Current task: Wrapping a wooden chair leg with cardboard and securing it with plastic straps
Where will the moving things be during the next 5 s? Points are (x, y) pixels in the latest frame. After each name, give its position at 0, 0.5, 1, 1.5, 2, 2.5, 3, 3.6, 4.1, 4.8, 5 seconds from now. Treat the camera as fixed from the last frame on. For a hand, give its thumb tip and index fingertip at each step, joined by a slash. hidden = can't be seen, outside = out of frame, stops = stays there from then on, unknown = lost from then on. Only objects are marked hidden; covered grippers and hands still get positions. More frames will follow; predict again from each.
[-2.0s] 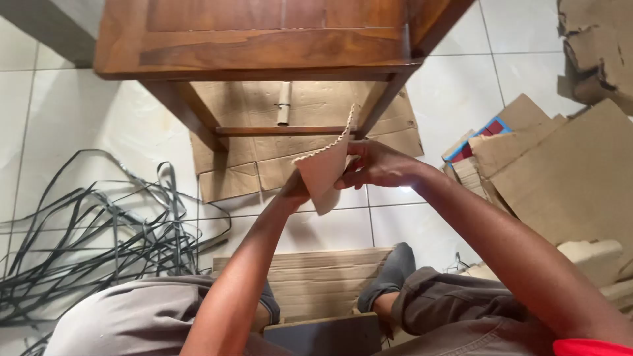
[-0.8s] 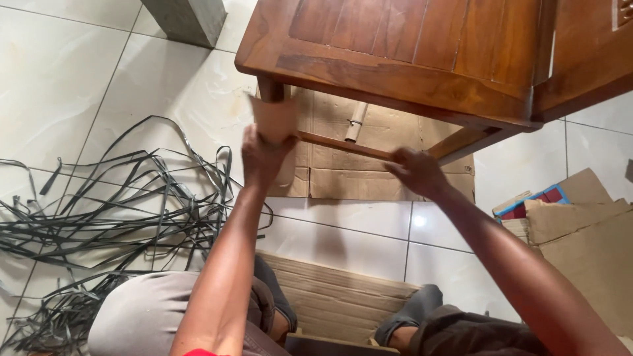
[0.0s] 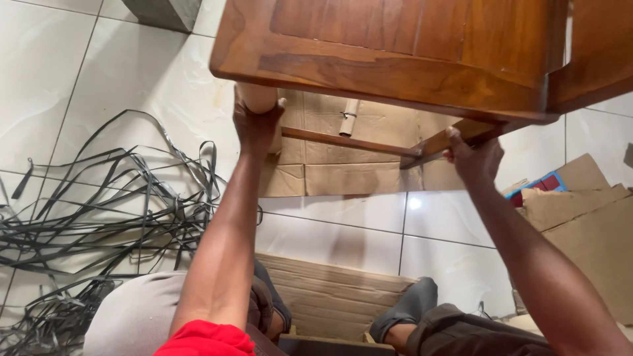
curled cardboard piece: (260, 107) (334, 170) (343, 171) (339, 159) (336, 159) (340, 163) (374, 175) (370, 176) (366, 175) (364, 179) (363, 184)
wooden chair: (396, 44) (458, 63) (468, 61) (468, 61) (468, 61) (466, 56) (482, 58) (474, 58) stops
large flat cardboard sheet: (356, 136) (320, 133) (333, 129) stops
left hand: (289, 101)/(258, 81) (365, 168)/(331, 153) (339, 153)/(349, 135) (363, 153)/(342, 116) (333, 135)/(341, 121) (364, 171)/(347, 152) (388, 182)/(378, 165) (361, 155)/(369, 163) (352, 154)/(370, 158) (367, 196)/(363, 152) (380, 206)/(357, 152)
right hand: (450, 133)/(465, 139) (505, 141)/(528, 133) (347, 181)/(367, 177) (338, 173)/(359, 157) (340, 172)/(357, 170) (321, 177)/(343, 172) (351, 182)/(383, 161) (353, 185)/(377, 162) (351, 186)/(373, 163) (342, 197)/(366, 167) (350, 200)/(377, 174)

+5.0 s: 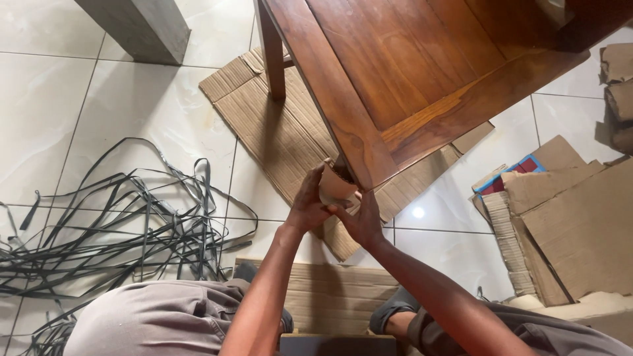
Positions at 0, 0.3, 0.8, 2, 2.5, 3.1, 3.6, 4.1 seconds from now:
short black plastic strap: hidden hidden hidden hidden (121, 335) (226, 257) (261, 226) (368, 221)
left hand: (353, 208)/(328, 160) (343, 211)/(327, 155) (337, 219)/(318, 167) (160, 311)/(156, 314) (127, 329)/(121, 327) (244, 265)/(248, 261) (272, 218)/(282, 223) (337, 210)/(304, 179)
right hand: (326, 205)/(349, 178) (333, 205)/(348, 192) (331, 215)/(360, 190) (255, 287)/(259, 277) (256, 285)/(262, 276) (216, 226)/(212, 235) (271, 234)/(272, 243) (360, 230)/(362, 236)

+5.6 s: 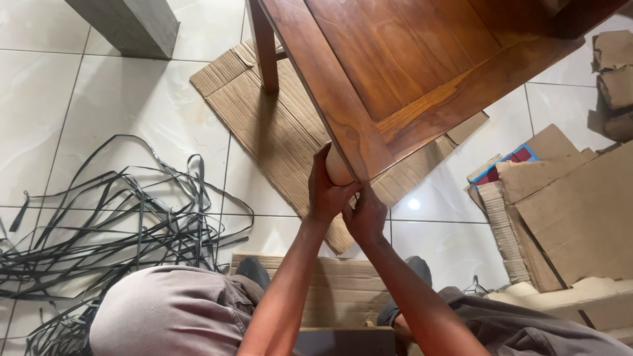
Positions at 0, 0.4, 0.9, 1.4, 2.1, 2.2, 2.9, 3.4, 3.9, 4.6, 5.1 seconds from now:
short black plastic strap: (356, 199) (371, 197) (371, 205) (349, 188) (316, 163) (323, 164) (335, 174) (336, 173) (341, 180) (352, 190) (347, 193)
left hand: (368, 178)/(333, 141) (371, 184)/(346, 156) (373, 183)/(348, 159) (371, 187)/(348, 156) (335, 170)/(339, 154) (336, 166)/(332, 150) (333, 176)/(332, 178) (332, 174)/(340, 179) (336, 176)/(340, 183) (355, 195)/(351, 193) (346, 198)/(346, 200)
right hand: (341, 195)/(354, 192) (375, 187)/(374, 186) (390, 162)/(382, 158) (356, 195)/(361, 167) (339, 194)/(355, 158) (341, 194)/(351, 159) (342, 181)/(348, 183) (347, 180)/(375, 177) (354, 184)/(365, 185) (352, 206)/(349, 208) (335, 213)/(332, 213)

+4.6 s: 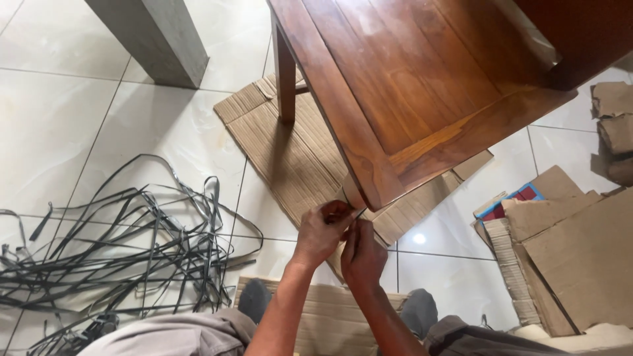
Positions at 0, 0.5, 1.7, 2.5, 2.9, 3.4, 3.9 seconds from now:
left hand: (357, 217)/(353, 215) (348, 220)/(347, 222) (336, 234)/(338, 226) (331, 192)/(341, 200) (351, 213)/(347, 211) (352, 213)/(344, 207) (343, 220)/(342, 209)
right hand: (353, 229)/(350, 229) (336, 234)/(333, 234) (349, 222)/(346, 226) (349, 221)/(347, 227) (351, 219)/(348, 224) (354, 215)/(357, 217) (350, 216)/(346, 218)

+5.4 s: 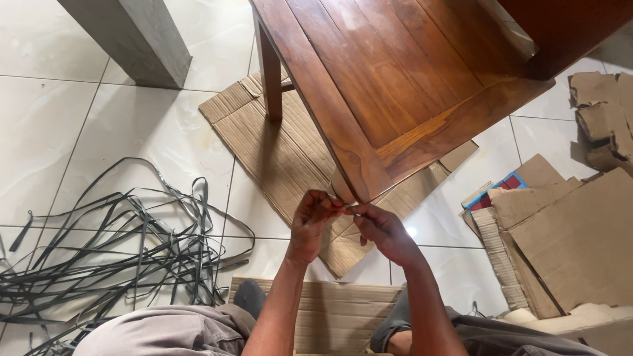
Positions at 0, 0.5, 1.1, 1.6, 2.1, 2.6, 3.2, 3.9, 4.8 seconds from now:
left hand: (328, 201)/(326, 199) (330, 205)/(328, 202) (332, 198)/(322, 192) (344, 205)/(335, 200) (343, 204)/(339, 202) (338, 198)/(337, 199) (337, 197)/(334, 198) (339, 202)/(339, 202) (343, 201)/(343, 201)
right hand: (357, 219)/(352, 216) (362, 218)/(352, 218) (356, 207)/(349, 207) (357, 211)/(349, 209) (352, 219)/(344, 223) (357, 213)/(351, 211) (378, 206)/(368, 197) (348, 213)/(349, 213) (355, 207)/(363, 207)

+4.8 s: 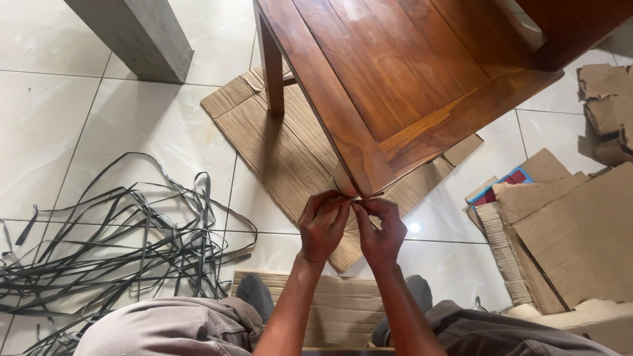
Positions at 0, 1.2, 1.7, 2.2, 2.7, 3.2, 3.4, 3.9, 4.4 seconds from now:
left hand: (347, 199)/(348, 199) (346, 204)/(342, 203) (339, 201)/(339, 203) (330, 199)/(332, 197) (339, 196)/(335, 197) (336, 196)/(334, 197) (335, 195)/(333, 196) (322, 198)/(328, 182) (298, 210)/(296, 200)
right hand: (359, 205)/(367, 205) (350, 209)/(351, 205) (348, 209)/(349, 205) (361, 203)/(361, 204) (352, 212)/(357, 219) (353, 218)/(353, 230) (351, 220)/(354, 233) (344, 215)/(343, 223) (313, 237)/(316, 239)

